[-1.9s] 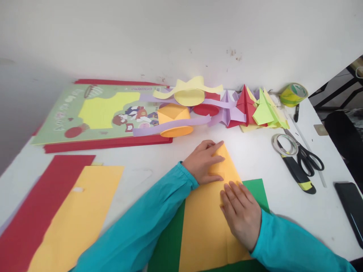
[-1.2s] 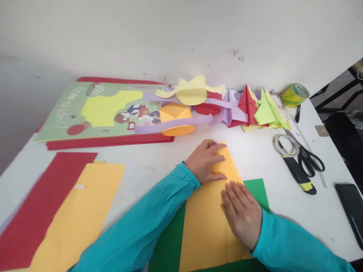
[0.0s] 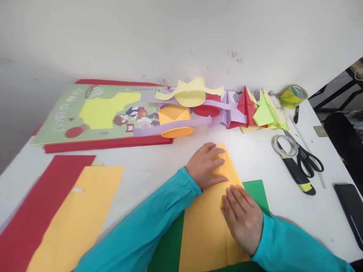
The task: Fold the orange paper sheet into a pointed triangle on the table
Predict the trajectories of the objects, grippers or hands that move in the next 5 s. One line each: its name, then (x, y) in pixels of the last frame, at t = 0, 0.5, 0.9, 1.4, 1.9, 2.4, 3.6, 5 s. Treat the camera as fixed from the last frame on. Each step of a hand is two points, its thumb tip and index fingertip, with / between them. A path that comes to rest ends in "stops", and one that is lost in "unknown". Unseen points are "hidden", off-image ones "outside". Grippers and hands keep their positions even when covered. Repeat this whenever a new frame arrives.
orange paper sheet: (212, 215) (212, 215) (213, 215) (213, 215) (213, 215) (213, 216) (213, 216) (220, 200)
left hand: (227, 181)/(221, 166) (228, 181)/(225, 156) (227, 181)/(225, 152) (227, 180)/(224, 150) (227, 180)/(225, 150) (227, 180)/(224, 148) (228, 187)/(225, 148) (228, 190)/(223, 148)
right hand: (223, 207)/(223, 198) (223, 207)/(223, 199) (223, 207)/(223, 199) (223, 206)/(223, 198) (223, 207)/(223, 198) (223, 207)/(223, 198) (222, 210)/(222, 200) (224, 147)/(222, 141)

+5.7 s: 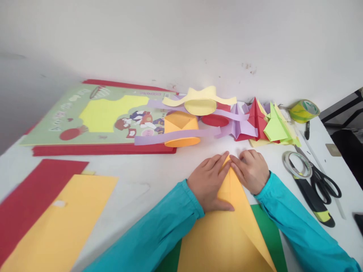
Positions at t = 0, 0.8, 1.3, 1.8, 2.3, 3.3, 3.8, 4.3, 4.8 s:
orange paper sheet: (225, 227) (226, 228) (226, 228) (227, 234) (227, 240) (228, 244) stops
right hand: (231, 163)/(230, 155) (231, 163)/(230, 155) (236, 162)/(233, 155) (232, 170)/(231, 163) (231, 172)/(231, 166) (234, 184)/(235, 174) (240, 199)/(239, 190) (239, 210)/(238, 197) (238, 212)/(238, 198)

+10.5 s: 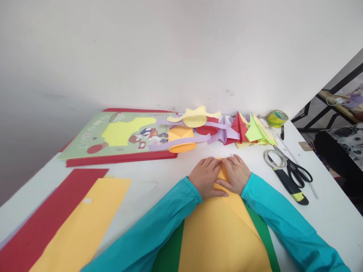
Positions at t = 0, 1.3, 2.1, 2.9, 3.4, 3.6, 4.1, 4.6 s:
right hand: (214, 182)/(219, 160) (226, 194)/(225, 170) (226, 195)/(226, 174) (226, 196)/(226, 176) (231, 205)/(229, 184) (233, 208)/(230, 188) (237, 211)/(234, 196) (244, 215)/(238, 198)

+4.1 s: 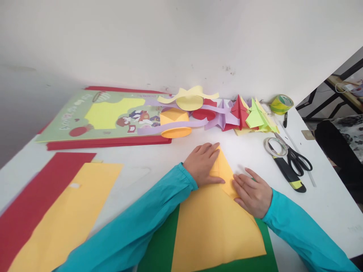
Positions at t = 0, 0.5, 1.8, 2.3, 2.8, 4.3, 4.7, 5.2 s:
right hand: (233, 198)/(231, 183) (240, 202)/(235, 185) (248, 193)/(241, 194) (249, 202)/(247, 204) (252, 212)/(254, 217) (244, 185)/(235, 177) (221, 154)/(220, 147) (218, 149)/(217, 143)

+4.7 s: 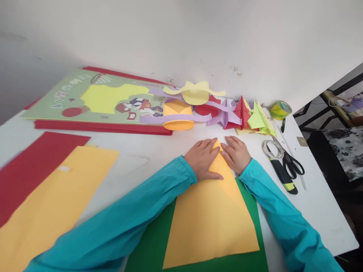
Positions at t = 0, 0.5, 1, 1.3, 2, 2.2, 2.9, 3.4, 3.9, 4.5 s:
right hand: (221, 151)/(220, 144) (218, 146)/(217, 140) (220, 150)/(219, 144) (222, 154)/(220, 148) (226, 164)/(224, 157) (226, 165)/(224, 158) (226, 165)/(224, 158) (228, 170)/(226, 163) (233, 180)/(230, 172) (239, 187)/(232, 180)

